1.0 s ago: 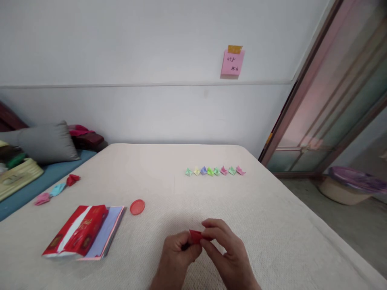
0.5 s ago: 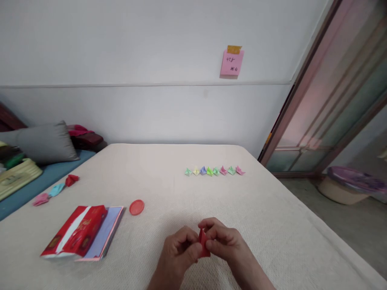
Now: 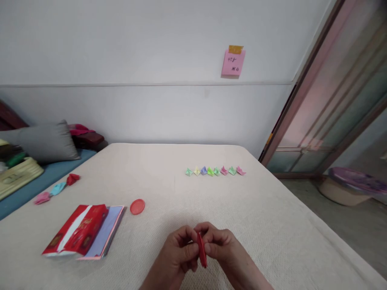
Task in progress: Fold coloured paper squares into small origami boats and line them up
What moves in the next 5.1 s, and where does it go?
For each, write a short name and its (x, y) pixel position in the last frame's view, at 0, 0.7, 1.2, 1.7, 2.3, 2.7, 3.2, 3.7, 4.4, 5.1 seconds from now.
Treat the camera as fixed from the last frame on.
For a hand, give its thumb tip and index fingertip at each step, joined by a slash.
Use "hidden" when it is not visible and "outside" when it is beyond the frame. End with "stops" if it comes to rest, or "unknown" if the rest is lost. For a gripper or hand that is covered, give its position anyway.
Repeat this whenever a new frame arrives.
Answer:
red origami paper boat: (202, 249) (206, 246) (202, 239) (200, 239) stops
left hand: (201, 243)/(197, 244) (202, 244)/(202, 245) (201, 245)/(198, 246) (201, 242)/(195, 231) (203, 244)/(201, 240) (198, 243)/(197, 242) (197, 244)/(198, 239) (198, 241)/(198, 241) (198, 243)/(197, 242) (198, 243)/(199, 238)
right hand: (204, 248)/(205, 251) (211, 242)/(213, 245) (205, 246)/(206, 244) (202, 241)/(206, 234) (202, 245)/(204, 240) (200, 246)/(203, 243) (202, 244)/(200, 239) (202, 242)/(198, 237) (203, 244)/(202, 241) (204, 243)/(203, 245)

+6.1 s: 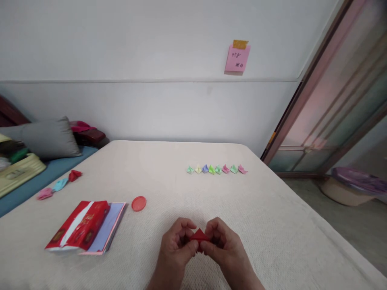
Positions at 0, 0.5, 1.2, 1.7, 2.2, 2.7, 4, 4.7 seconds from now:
red origami paper boat: (200, 237) (201, 232) (202, 230) (195, 228) (198, 236) (198, 244) (201, 240) (197, 243)
left hand: (200, 240)/(197, 231) (200, 237)/(193, 223) (198, 243)/(206, 235) (197, 231)/(195, 235) (199, 235)/(196, 238) (195, 241)/(196, 242) (197, 236)/(199, 240) (195, 234)/(194, 246)
right hand: (200, 242)/(209, 239) (202, 234)/(210, 233) (203, 232)/(213, 236) (199, 234)/(199, 237) (201, 236)/(201, 238) (204, 247)/(200, 249) (203, 237)/(200, 241) (200, 243)/(196, 251)

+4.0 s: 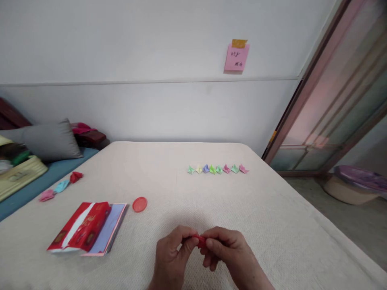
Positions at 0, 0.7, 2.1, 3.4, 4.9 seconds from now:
red origami paper boat: (201, 241) (198, 244) (205, 249) (198, 239) (195, 233)
left hand: (197, 237)/(200, 241) (196, 234)/(194, 246) (205, 249)/(207, 260) (198, 234)/(199, 237) (198, 229)/(197, 232)
right hand: (204, 238)/(201, 242) (201, 243)/(197, 252) (200, 234)/(205, 248) (201, 229)/(204, 241) (205, 240)/(203, 235)

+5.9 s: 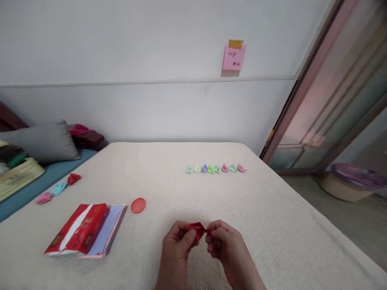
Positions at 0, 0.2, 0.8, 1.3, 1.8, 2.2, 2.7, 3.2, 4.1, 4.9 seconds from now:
red origami paper boat: (197, 230) (197, 230) (201, 232) (202, 234) (200, 233) (198, 230) (196, 234) (195, 235) (195, 237) (191, 237)
left hand: (196, 229)/(195, 230) (198, 230)/(198, 232) (195, 235)/(198, 229) (197, 236)/(205, 236) (190, 226)/(192, 233) (186, 221)/(187, 226) (198, 232)/(191, 222) (186, 227)/(185, 219) (192, 232)/(189, 221) (188, 226)/(186, 220)
right hand: (211, 231)/(209, 230) (208, 233)/(206, 231) (208, 228)/(205, 234) (207, 230)/(205, 238) (210, 228)/(209, 237) (209, 227)/(209, 235) (205, 231)/(204, 240) (205, 233)/(200, 237) (204, 235)/(198, 234) (197, 239)/(191, 247)

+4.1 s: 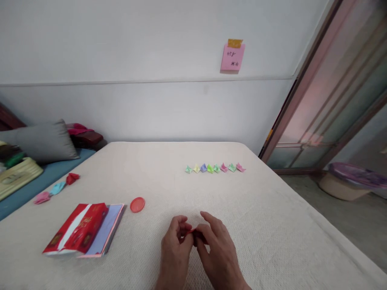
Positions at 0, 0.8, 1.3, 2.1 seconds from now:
red origami paper boat: (194, 236) (190, 236) (193, 235) (208, 209)
left hand: (191, 231)/(188, 220) (187, 225)/(185, 219) (191, 232)/(190, 220) (183, 220)/(180, 213)
right hand: (203, 234)/(196, 233) (196, 238)/(190, 245) (199, 235)/(196, 243) (216, 209)/(210, 213)

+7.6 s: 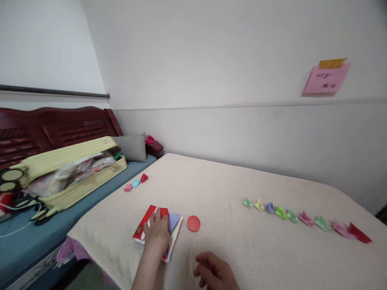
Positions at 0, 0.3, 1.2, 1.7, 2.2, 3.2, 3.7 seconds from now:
lavender paper square: (173, 223) (173, 223) hidden hidden (328, 289) outside (295, 283)
red tissue pack: (149, 223) (149, 224) (152, 216) (150, 226) stops
left hand: (161, 232)/(167, 221) (160, 229)/(167, 220) (154, 219)/(145, 203) (177, 211)/(173, 203) unknown

